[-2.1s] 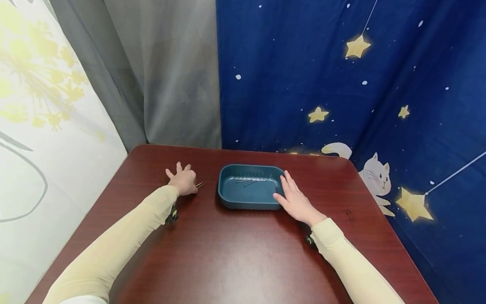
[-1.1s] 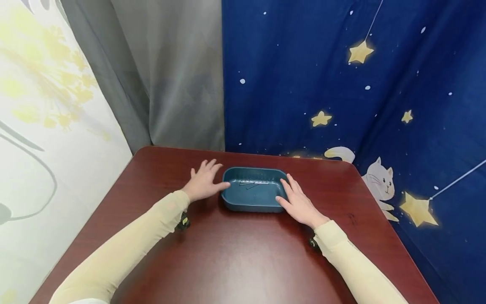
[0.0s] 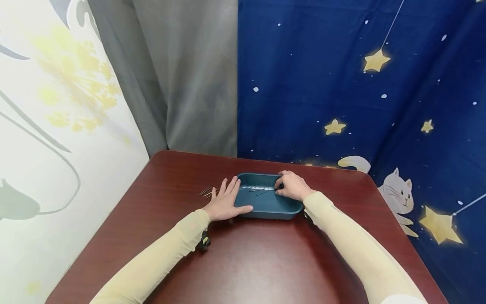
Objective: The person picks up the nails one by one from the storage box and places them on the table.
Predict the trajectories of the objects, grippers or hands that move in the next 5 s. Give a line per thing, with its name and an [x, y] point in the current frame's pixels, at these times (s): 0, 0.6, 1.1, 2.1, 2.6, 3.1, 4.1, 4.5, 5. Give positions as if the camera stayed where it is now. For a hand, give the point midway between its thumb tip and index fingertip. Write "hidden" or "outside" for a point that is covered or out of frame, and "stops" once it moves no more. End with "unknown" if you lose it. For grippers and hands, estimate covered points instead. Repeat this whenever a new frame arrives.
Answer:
thin metal nail: hidden hidden hidden [280, 190] [290, 192] [307, 194] [316, 206] [316, 206] hidden
right hand: [271, 191] [275, 193] [276, 195] [284, 195] [294, 199] [311, 203] [319, 215] [319, 215] [308, 196]

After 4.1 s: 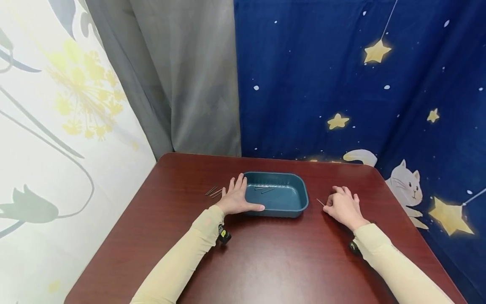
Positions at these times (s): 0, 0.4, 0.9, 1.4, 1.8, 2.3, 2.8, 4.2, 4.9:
thin metal nail: [260, 187] [260, 187] [260, 187] [260, 187] hidden hidden hidden [257, 183] [269, 182]
right hand: [324, 210] [324, 210] [312, 191] [281, 185] [267, 186] [255, 184] [253, 185] [258, 182] [271, 182]

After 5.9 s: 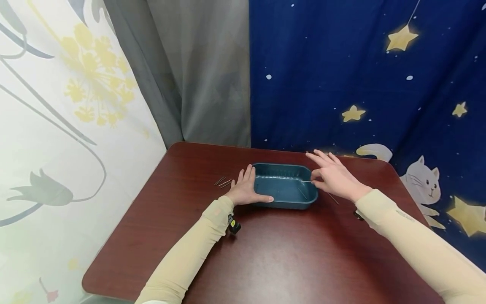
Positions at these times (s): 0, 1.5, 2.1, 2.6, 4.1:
thin metal nail: [306, 181] [335, 192] [336, 192] hidden hidden
right hand: [308, 184] [339, 197] [338, 195] [322, 184] [293, 189]

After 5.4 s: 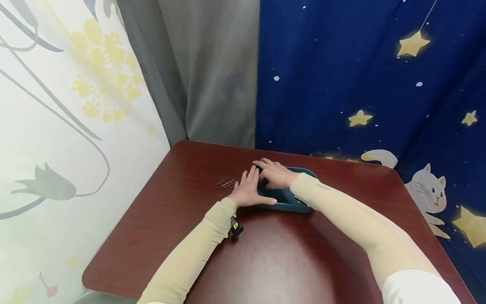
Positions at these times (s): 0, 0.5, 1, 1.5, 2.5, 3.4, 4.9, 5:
thin metal nail: hidden hidden [265, 183] [275, 182] [294, 180] [309, 181] [328, 192] [328, 193]
right hand: [257, 186] [255, 186] [267, 187] [277, 185] [297, 184] [314, 186] [332, 199] [332, 200]

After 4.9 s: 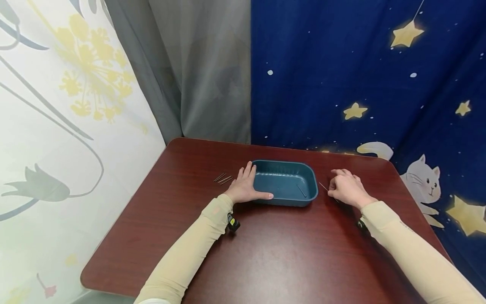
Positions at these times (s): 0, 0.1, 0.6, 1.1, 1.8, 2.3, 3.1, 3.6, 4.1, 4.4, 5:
thin metal nail: [301, 191] [301, 191] [301, 191] [301, 191] [301, 191] [301, 191] [301, 190] [300, 190] [299, 182] [300, 175] [310, 171]
right hand: [328, 194] [328, 194] [329, 196] [331, 194] [327, 185] [311, 178] [300, 195] [300, 194] [300, 188] [301, 181] [312, 177]

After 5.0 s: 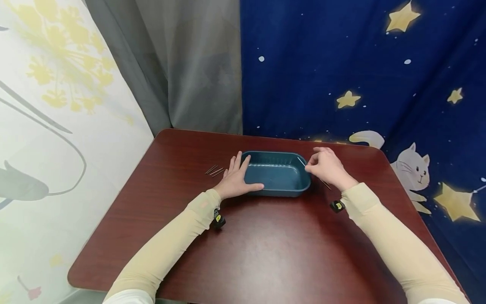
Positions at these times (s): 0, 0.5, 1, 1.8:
thin metal nail: [302, 162] [310, 165] [312, 177] [315, 185]
right hand: [305, 169] [314, 172] [313, 182] [313, 190]

